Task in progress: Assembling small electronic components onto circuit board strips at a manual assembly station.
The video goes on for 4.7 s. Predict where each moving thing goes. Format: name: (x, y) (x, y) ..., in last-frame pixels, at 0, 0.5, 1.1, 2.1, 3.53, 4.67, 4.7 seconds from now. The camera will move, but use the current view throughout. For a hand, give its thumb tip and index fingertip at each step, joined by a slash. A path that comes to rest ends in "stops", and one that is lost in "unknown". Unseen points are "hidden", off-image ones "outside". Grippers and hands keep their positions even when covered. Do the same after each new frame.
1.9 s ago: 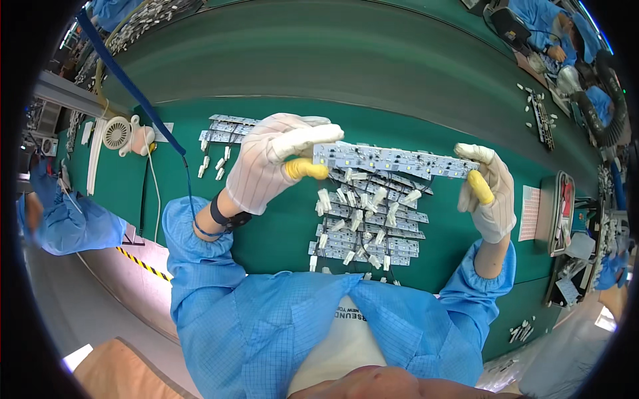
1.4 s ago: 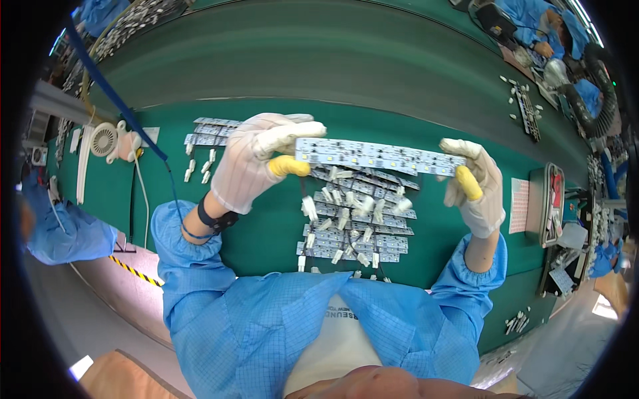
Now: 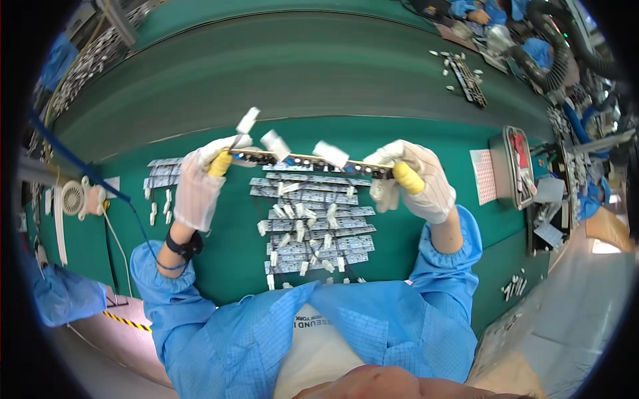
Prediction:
white LED circuit strip with wires: (312, 163) (297, 161) (195, 159) hidden hidden hidden hidden
white LED circuit strip with wires: (318, 180) (316, 170) (315, 162) (308, 167) (309, 166) (303, 163) (302, 165)
left hand: (235, 158)/(235, 139) (247, 160)/(254, 132) (201, 136)/(195, 113) (252, 207)/(256, 156) (258, 202)/(251, 147) (249, 194)/(249, 144) (251, 201)/(251, 146)
right hand: (399, 163)/(375, 164) (374, 172)/(366, 135) (368, 178)/(365, 155) (415, 155)/(398, 137) (404, 154)/(394, 134) stops

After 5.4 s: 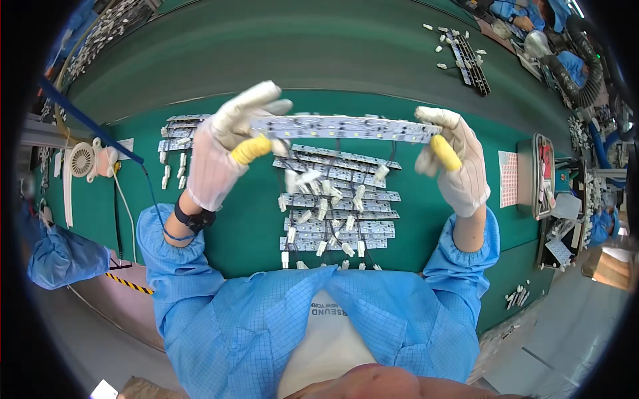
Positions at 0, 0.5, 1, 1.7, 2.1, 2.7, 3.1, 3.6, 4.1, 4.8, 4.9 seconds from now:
white LED circuit strip with wires: (345, 128) (356, 133) (353, 132) (226, 108) hidden hidden hidden hidden hidden hidden hidden
bunch of wired circuit strips: (184, 134) (184, 134) (184, 134) (218, 126) (194, 53) (183, 42) stops
bunch of wired circuit strips: (467, 62) (467, 62) (467, 62) (467, 62) (467, 62) (436, 43) (371, 73) (349, 133) (324, 160) stops
white LED circuit strip with wires: hidden hidden hidden hidden hidden hidden hidden hidden (326, 138) (349, 135) (349, 139)
left hand: (273, 142)/(273, 93) (277, 121)/(283, 105) (266, 126)/(274, 114) (194, 129)/(197, 100) (186, 72)/(181, 66) (265, 96)/(269, 66) (258, 94)/(263, 66) (304, 141)/(308, 123) (265, 127)/(293, 111) (287, 170)/(284, 124) (287, 168)/(285, 125)
right hand: (436, 134)/(424, 115) (463, 158)/(425, 150) (446, 121)/(414, 144) (405, 150)/(399, 114) (381, 154)/(378, 121) (429, 62)/(447, 43) (406, 100)/(398, 78) (391, 122)/(385, 97) (392, 151)/(395, 124) (430, 131)/(420, 113) (434, 132)/(423, 115)

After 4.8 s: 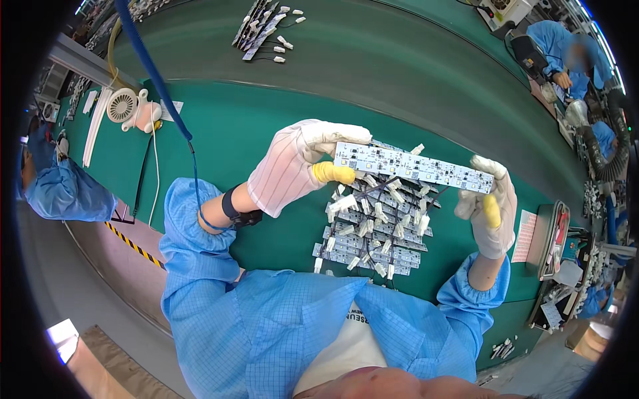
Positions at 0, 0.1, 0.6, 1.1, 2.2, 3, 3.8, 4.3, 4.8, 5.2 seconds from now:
white LED circuit strip with wires: (415, 168) (415, 171) (416, 171) (415, 172) (417, 177) (409, 187) (415, 178) (412, 183) (416, 177) (413, 175)
left hand: (352, 184)/(357, 139) (353, 183)/(360, 140) (354, 180)/(365, 129) (350, 183)/(362, 134) (352, 186)/(354, 148) (345, 193)/(346, 167) (351, 196)/(354, 156) (347, 197)/(361, 147) (349, 199)/(355, 146) (348, 192)/(348, 138)
right hand: (483, 183)/(474, 163) (485, 184)/(477, 165) (486, 187)/(480, 165) (487, 186)/(480, 165) (491, 213)/(500, 204) (480, 210)/(486, 204) (484, 207)/(493, 203) (485, 205)/(492, 193) (495, 193)/(483, 167) (494, 198)/(483, 171)

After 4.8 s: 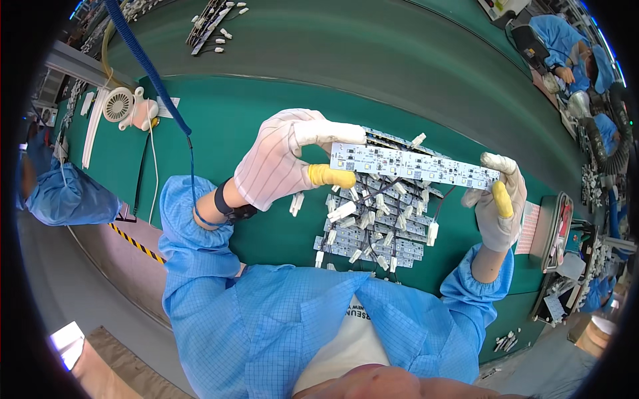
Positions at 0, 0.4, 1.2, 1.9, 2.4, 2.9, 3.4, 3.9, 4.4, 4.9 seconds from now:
white LED circuit strip with wires: (417, 167) (415, 166) (426, 166) (412, 165) (408, 155) (407, 154) (404, 147) (409, 147) (304, 107) (267, 112)
white LED circuit strip with wires: hidden hidden hidden hidden hidden hidden hidden hidden (410, 144) (391, 147)
left hand: (349, 190)/(353, 136) (347, 184)/(346, 128) (337, 161)/(343, 113) (343, 186)/(348, 131) (341, 174)/(342, 117) (328, 130)/(335, 98) (335, 150)/(349, 129) (327, 119)/(333, 115) (247, 89)/(263, 81) (312, 113)/(365, 110)
right hand: (498, 183)/(486, 156) (498, 189)/(486, 161) (504, 215)/(486, 166) (493, 184)/(477, 153) (486, 181)/(475, 151) (485, 208)/(474, 162) (488, 165)/(470, 152) (490, 169)/(467, 170) (452, 159)/(458, 133) (464, 168)/(468, 159)

